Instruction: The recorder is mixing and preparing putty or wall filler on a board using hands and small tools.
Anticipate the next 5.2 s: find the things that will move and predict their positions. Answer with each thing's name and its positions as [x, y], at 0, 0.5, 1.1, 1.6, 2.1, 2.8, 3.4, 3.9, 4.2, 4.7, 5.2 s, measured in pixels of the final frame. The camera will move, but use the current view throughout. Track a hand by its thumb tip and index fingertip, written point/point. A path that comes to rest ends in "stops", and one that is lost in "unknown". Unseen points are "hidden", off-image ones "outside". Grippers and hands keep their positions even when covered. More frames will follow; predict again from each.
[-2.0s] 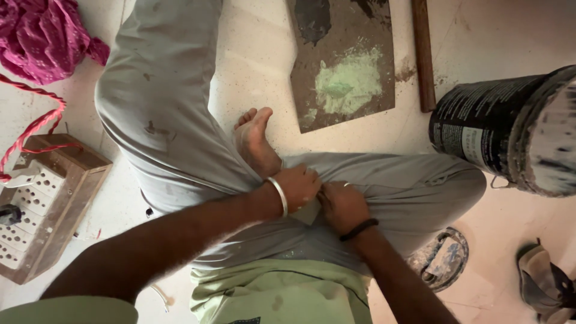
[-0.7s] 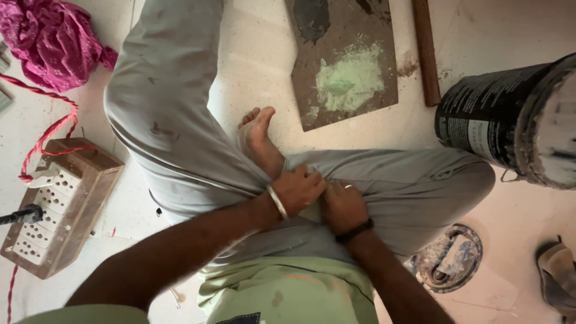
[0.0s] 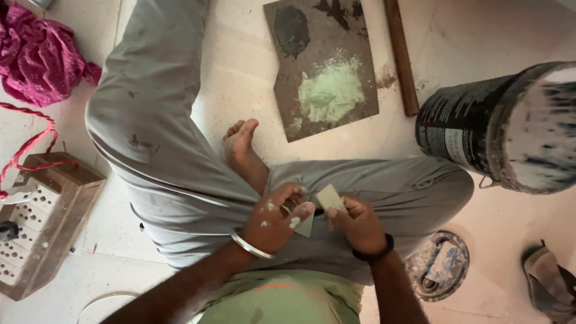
grey-green laminate card: [301, 221] [298, 218] [295, 214] hidden hidden [458, 147] [352, 202] [310, 197] [294, 183] [212, 95] [210, 103]
narrow grey-green laminate strip: [331, 202] [383, 196] outside [557, 114] [559, 204] [413, 223] [435, 219] stops
grey-green laminate scraper strip: hidden hidden hidden hidden hidden hidden hidden hidden hidden [447, 169] [482, 116]
left hand: [311, 209]/[305, 194] [339, 204]/[326, 211] [273, 182]/[265, 151] unknown
right hand: [332, 210]/[331, 218] [393, 204]/[393, 204] outside [558, 121]/[552, 124] [562, 222]/[547, 218] [412, 221]/[411, 225] [362, 208]/[359, 221] [316, 197]/[310, 207] [308, 187]/[308, 192] [440, 181]/[442, 175] [497, 120]/[493, 118]

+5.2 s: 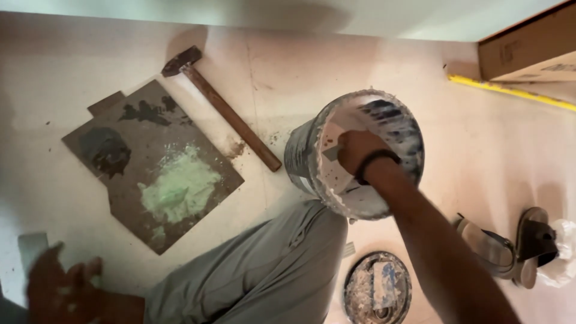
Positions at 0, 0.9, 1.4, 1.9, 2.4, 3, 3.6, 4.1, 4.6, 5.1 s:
brown mixing board with green putty: [156, 162] [156, 162] [156, 162] [156, 162] [156, 162] [156, 162] [156, 162] [156, 162] [160, 179] [161, 178]
grey-green laminate scraper strip: [333, 153] [392, 188] [419, 190] [310, 215] [198, 215] [186, 225] [191, 215] [190, 216] [193, 217] [185, 229]
left hand: [101, 262]/[81, 253] [122, 260]/[92, 244] [122, 260]/[91, 246] [128, 255]/[100, 239] [128, 259]/[100, 241] [125, 261]/[101, 243] [181, 276]/[183, 268] [163, 235]/[142, 224] [163, 220]/[165, 225] [163, 219]/[165, 222]
right hand: [344, 154]/[344, 150] [411, 204]/[411, 192] [416, 209]/[411, 205] [312, 232]/[308, 230] [206, 221]/[206, 215] [193, 232]/[197, 224] [197, 224]/[203, 215] [195, 225]/[198, 218] [198, 228]/[199, 218] [191, 240]/[192, 227]

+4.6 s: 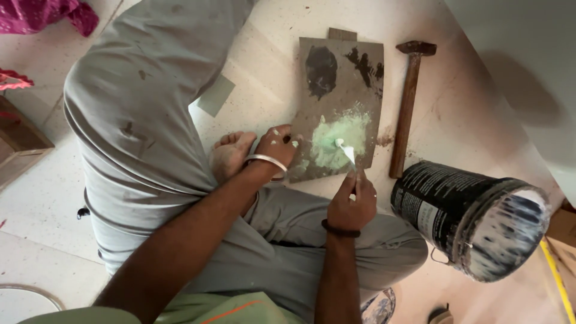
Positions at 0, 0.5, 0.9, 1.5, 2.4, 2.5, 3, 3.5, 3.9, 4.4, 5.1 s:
grey-green laminate scraper strip: [353, 162] [348, 167] [347, 169] [341, 166] [344, 168] [350, 174] [398, 195] [338, 164] [343, 163] stops
left hand: [300, 137]/[291, 140] [300, 137]/[289, 137] [298, 136]/[286, 126] [297, 138]/[288, 138] [297, 138]/[290, 138] [297, 138]/[289, 136] [296, 137]/[288, 136] [295, 138]/[286, 127] [296, 137]/[288, 139] [295, 137]/[287, 136] [293, 139]/[288, 132]
right hand: [352, 174]/[357, 167] [350, 180]/[356, 170] [348, 179]/[353, 171] [345, 180]/[345, 175] [341, 184]/[348, 172] [347, 188]/[353, 176] [384, 212]/[393, 206] [335, 179]/[345, 167] [340, 177]/[343, 172] [340, 178]/[345, 164] [349, 172]/[353, 166]

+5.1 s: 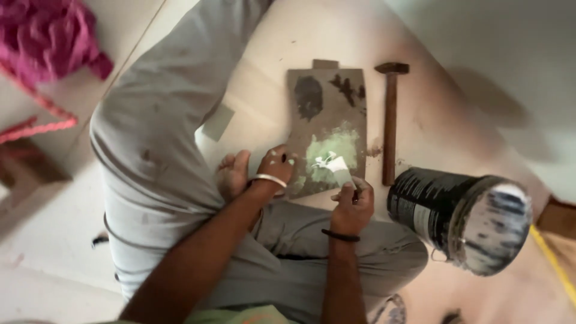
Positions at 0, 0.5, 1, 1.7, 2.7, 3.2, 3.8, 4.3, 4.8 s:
brown mixing board with green putty: [327, 131] [322, 122] [327, 127] hidden hidden hidden [296, 119] [328, 124] [353, 139]
grey-green laminate scraper strip: [341, 172] [335, 173] [394, 196] [458, 209] [461, 201] [530, 245] [468, 238] [419, 203] [394, 189]
left hand: [294, 156]/[288, 150] [276, 150]/[269, 150] [273, 162]/[269, 150] unknown
right hand: [347, 182]/[351, 177] [341, 185]/[340, 178] [399, 211]/[394, 197] [464, 211]/[459, 204] [466, 207]/[457, 200] [526, 258]/[532, 256] [466, 250]/[463, 245] [425, 225]/[419, 220] [394, 203]/[402, 203]

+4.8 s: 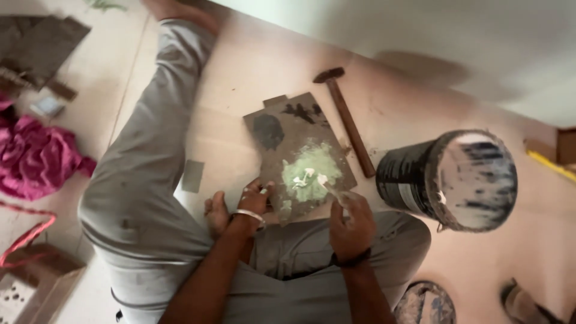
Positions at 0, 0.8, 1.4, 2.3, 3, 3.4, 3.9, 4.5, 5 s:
grey-green laminate scraper strip: [329, 187] [337, 192] [315, 187] [314, 189] [312, 190] [308, 188] [305, 188] [308, 190] [314, 193]
left hand: [273, 183]/[274, 185] [276, 181]/[274, 185] [273, 186]/[267, 188] [267, 188]/[261, 180] [268, 188]/[260, 181] [265, 203]/[251, 178] [284, 217]/[276, 198] [277, 214]/[275, 208] [314, 215]/[314, 216]
right hand: [336, 200]/[341, 197] [341, 203]/[345, 207] [321, 200]/[325, 203] [321, 200]/[325, 206] [317, 201]/[321, 203] [314, 197]/[319, 198] [310, 196]/[315, 200] [314, 200]/[318, 200] [318, 201]/[320, 207]

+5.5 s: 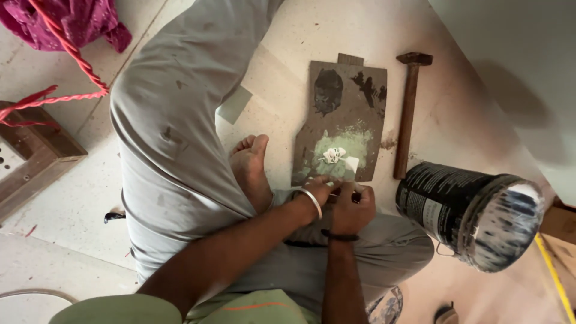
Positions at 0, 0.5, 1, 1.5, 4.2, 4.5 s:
grey-green laminate card: [235, 104] [235, 104] [235, 104] hidden hidden [352, 207]
grey-green laminate scraper strip: [350, 171] [346, 168] [345, 174] [345, 178] [335, 177] [335, 178]
left hand: [339, 181]/[342, 184] [340, 182]/[344, 182] [325, 177]/[337, 185] [341, 189]/[340, 190] [331, 188]/[329, 187] [332, 189]/[329, 187]
right hand: [352, 182]/[351, 189] [344, 180]/[345, 185] [279, 152]/[284, 142] [228, 124]/[232, 106] unknown

